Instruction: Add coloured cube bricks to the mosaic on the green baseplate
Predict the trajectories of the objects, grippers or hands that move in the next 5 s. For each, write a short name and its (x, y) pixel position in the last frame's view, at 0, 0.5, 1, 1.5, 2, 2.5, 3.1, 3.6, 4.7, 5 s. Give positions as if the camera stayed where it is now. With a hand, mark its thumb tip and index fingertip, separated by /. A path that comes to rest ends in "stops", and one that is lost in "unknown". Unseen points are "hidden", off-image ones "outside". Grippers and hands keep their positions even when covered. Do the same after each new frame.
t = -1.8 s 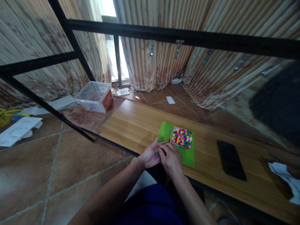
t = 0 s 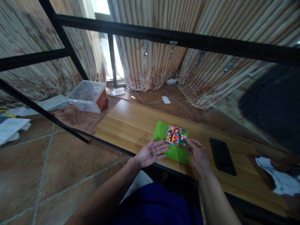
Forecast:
small pink cube brick: (152, 157) (154, 156) (156, 155) (159, 152) (163, 149) (169, 145) (172, 140) (175, 137) hidden hidden
right hand: (187, 140)/(189, 140) (154, 157)/(154, 155) (158, 156)/(156, 155) (159, 153)/(158, 153) (164, 151)/(162, 150) (171, 149)/(168, 145) (182, 141)/(181, 139) (176, 138)/(177, 136) (178, 140)/(179, 139) (171, 151)/(170, 149)

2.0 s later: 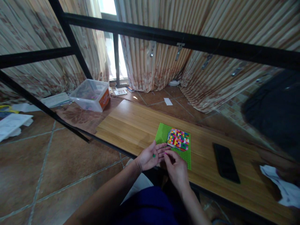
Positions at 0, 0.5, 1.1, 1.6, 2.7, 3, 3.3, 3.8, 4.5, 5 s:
small pink cube brick: (165, 152) (171, 148) (174, 144) (177, 140) hidden hidden hidden hidden hidden hidden
left hand: (156, 141)/(167, 145) (156, 141)/(168, 145) (156, 141)/(168, 145) (156, 142)/(168, 145) (155, 141)/(167, 145) (155, 140)/(167, 145) (155, 140)/(166, 145) (155, 140)/(166, 145) (173, 148)/(179, 140) (173, 147)/(178, 140)
right hand: (165, 154)/(163, 153) (173, 152)/(170, 149) (185, 145)/(183, 143) (179, 141)/(179, 140) (180, 144)/(181, 142) (173, 155)/(171, 152) (154, 158)/(153, 154) (158, 157)/(153, 155) (182, 142)/(181, 140) (180, 141)/(179, 139)

